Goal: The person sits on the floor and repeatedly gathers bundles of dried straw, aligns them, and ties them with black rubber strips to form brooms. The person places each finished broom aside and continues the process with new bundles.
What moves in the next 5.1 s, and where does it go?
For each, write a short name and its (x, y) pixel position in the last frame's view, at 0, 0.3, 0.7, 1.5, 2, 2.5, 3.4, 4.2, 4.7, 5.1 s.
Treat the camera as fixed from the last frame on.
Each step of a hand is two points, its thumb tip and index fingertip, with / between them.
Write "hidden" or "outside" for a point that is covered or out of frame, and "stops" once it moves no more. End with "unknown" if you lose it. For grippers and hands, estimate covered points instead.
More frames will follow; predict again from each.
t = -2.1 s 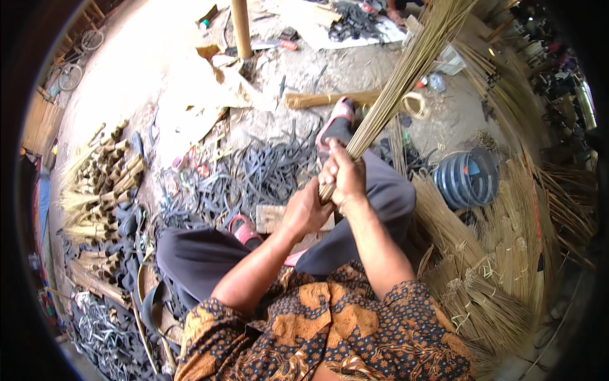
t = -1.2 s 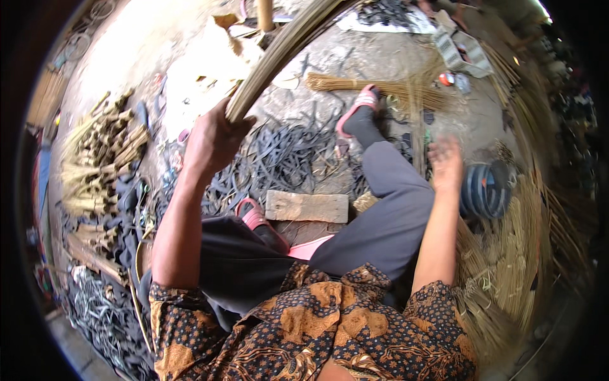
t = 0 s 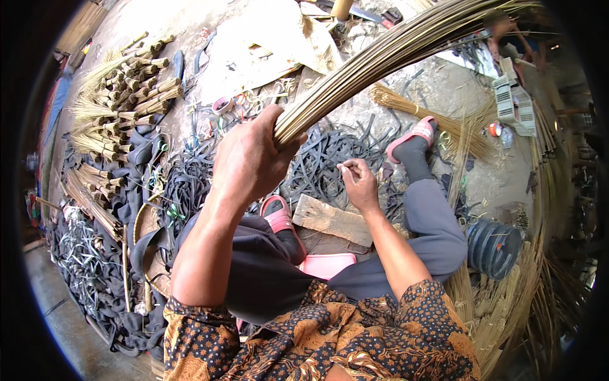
tan straw bundle: (360, 72) (416, 93) (451, 129) (460, 147) (462, 177) (445, 155) (472, 183) (422, 150) (443, 169) (436, 131)
black rubber strip: (344, 171) (387, 196) (369, 193) (369, 187) (371, 202) (354, 185) (371, 216) (365, 184) (379, 184) (366, 177)
left hand: (301, 139)/(282, 128) (329, 149)/(310, 139) (347, 163)/(333, 120) (358, 206)/(359, 188) (373, 227)/(368, 205) (347, 185)/(342, 175) (380, 246)/(380, 231) (355, 178)/(350, 162) (371, 200)/(362, 176) (364, 178)/(341, 165)
right hand: (344, 168)/(345, 160) (388, 202)/(390, 182) (377, 213)/(380, 186) (388, 218)/(386, 217) (389, 210)/(391, 201) (369, 193)/(355, 200) (390, 207)/(391, 196) (374, 210)/(365, 213) (387, 193)/(378, 190) (382, 215)/(376, 228)

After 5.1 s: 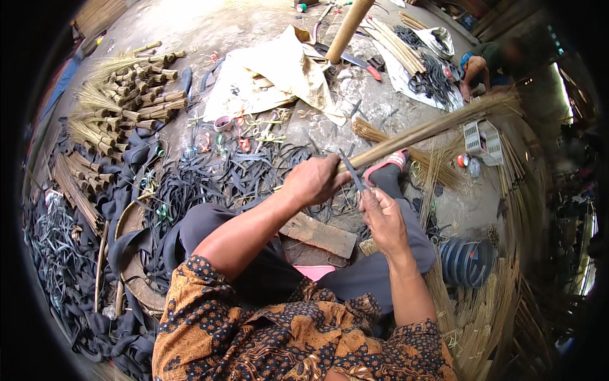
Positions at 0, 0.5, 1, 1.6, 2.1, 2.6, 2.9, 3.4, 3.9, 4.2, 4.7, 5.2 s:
tan straw bundle: (404, 140) (444, 189) (435, 176) (407, 122) (389, 105) (408, 119) (387, 94) (387, 128) (379, 132) (336, 136) (294, 148) (156, 69)
black rubber strip: (352, 173) (365, 215) (358, 196) (362, 165) (354, 155) (362, 161) (368, 184) (377, 228) (373, 226) hidden hidden hidden
left hand: (350, 176)/(331, 169) (375, 213)/(368, 226) (359, 204)/(343, 196) (368, 168)/(359, 166) (357, 156)/(354, 163) (369, 175)/(364, 169) (391, 169)/(380, 144) (415, 179)/(395, 179) (416, 168)/(403, 171) (353, 192)/(340, 201) (319, 213)/(314, 211) (200, 113)/(190, 119)
right hand: (366, 199)/(362, 212) (371, 203)/(373, 200) (369, 189)/(367, 165) (366, 186)/(372, 187) (361, 173)/(370, 166) (378, 175)/(386, 165) (335, 207)/(344, 191) (357, 262)/(352, 258) (344, 243)/(345, 234) (371, 215)/(363, 206) (358, 225)/(353, 224) (359, 228)/(357, 228)

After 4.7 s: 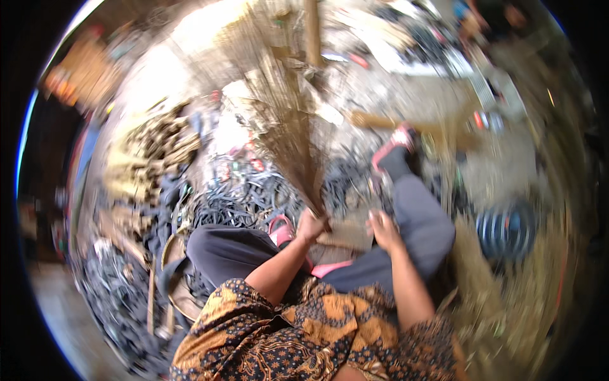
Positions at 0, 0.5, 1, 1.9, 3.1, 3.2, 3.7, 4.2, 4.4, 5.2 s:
tan straw bundle: (290, 157) (151, 130) hidden hidden hidden hidden hidden hidden hidden hidden
greenish straw bundle: hidden hidden hidden hidden outside outside (502, 358) (492, 234) (420, 157) (398, 133)
left hand: (329, 211)/(325, 210) (194, 153)/(191, 159) (197, 130)/(203, 134) (300, 120)/(298, 124) (291, 123)/(294, 126) (291, 123)/(294, 127) (306, 128)/(301, 130) (395, 196)/(399, 190) (434, 209)/(429, 206) (430, 144)/(417, 155)
right hand: (370, 215)/(369, 215) (376, 218)/(377, 218) (396, 212)/(394, 206) (470, 362)/(471, 363) outside outside (464, 340)/(464, 348) (429, 302)/(442, 292) (392, 275)/(407, 262) (380, 215)/(388, 199)

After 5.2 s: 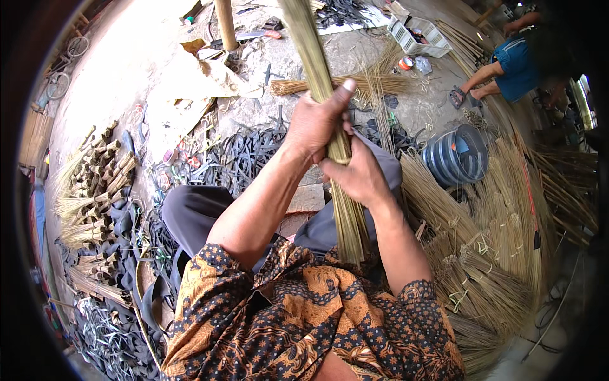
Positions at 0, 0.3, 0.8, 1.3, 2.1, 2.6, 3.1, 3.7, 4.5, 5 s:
greenish straw bundle: (319, 81) (388, 79) (313, 114) (232, 70) (299, 141) (301, 145) (292, 149) (288, 144) stops
greenish straw bundle: hidden hidden hidden hidden hidden hidden (313, 148) (342, 107) (393, 113) (379, 114)
left hand: (352, 81)/(343, 96) (356, 170)/(351, 131) (188, 145)/(188, 135) (240, 141)/(236, 150) (306, 194)/(304, 193) (301, 188)/(303, 188) (298, 189)/(299, 193) (295, 187)/(289, 196) (286, 195)/(280, 203) (288, 197)/(282, 202)
right hand: (322, 165)/(326, 148) (350, 106)/(353, 98) (500, 132)/(490, 122) (315, 133)/(327, 123) (299, 181)/(300, 187) (300, 180)/(298, 182) (300, 183)/(307, 185) (318, 149)/(323, 157) (385, 174)/(388, 178) (373, 179)/(383, 182)

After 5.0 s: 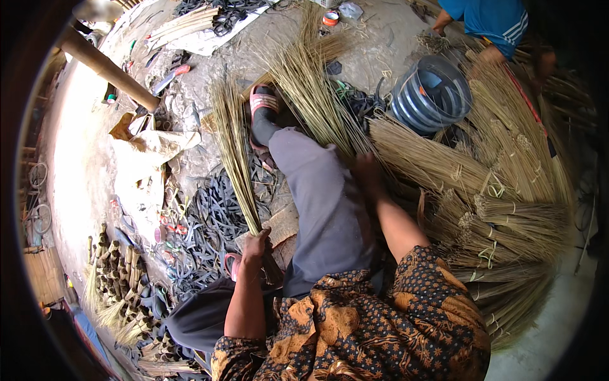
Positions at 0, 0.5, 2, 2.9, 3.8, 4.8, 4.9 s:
greenish straw bundle: (242, 181) (241, 181) (246, 172) (243, 177) (190, 160) (203, 152) (213, 150)
thin bunch of loose straws: (354, 129) (350, 127) (413, 115) (254, 181) hidden hidden hidden
left hand: (269, 228)/(266, 236) (269, 229)/(267, 237) (276, 212)/(275, 218) (266, 204)/(272, 207) (253, 238)/(251, 226) (273, 206)/(268, 197) (272, 204)/(266, 195)
right hand: (349, 163)/(361, 160) (352, 155)/(374, 145) (406, 123)/(407, 126) (264, 188)/(270, 201) (164, 185)/(169, 159) (197, 215)/(191, 204) (194, 223)/(185, 210)

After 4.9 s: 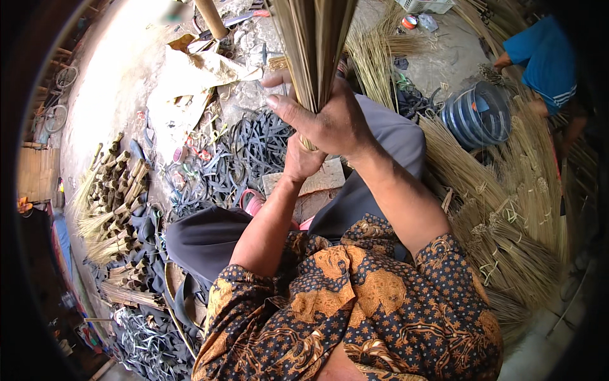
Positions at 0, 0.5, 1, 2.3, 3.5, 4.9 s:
greenish straw bundle: (311, 67) (261, 75) (352, 55) (388, 39) (345, 47) (200, 66)
left hand: (329, 143)/(326, 135) (318, 155)/(315, 139) (335, 169)/(328, 167) (342, 167)/(337, 156) (336, 163)/(329, 162) (217, 110)/(206, 117)
right hand: (282, 108)/(275, 95) (289, 143)/(287, 134) (317, 95)/(313, 92) (337, 92)/(332, 93) (307, 110)/(307, 110) (316, 133)/(319, 137)

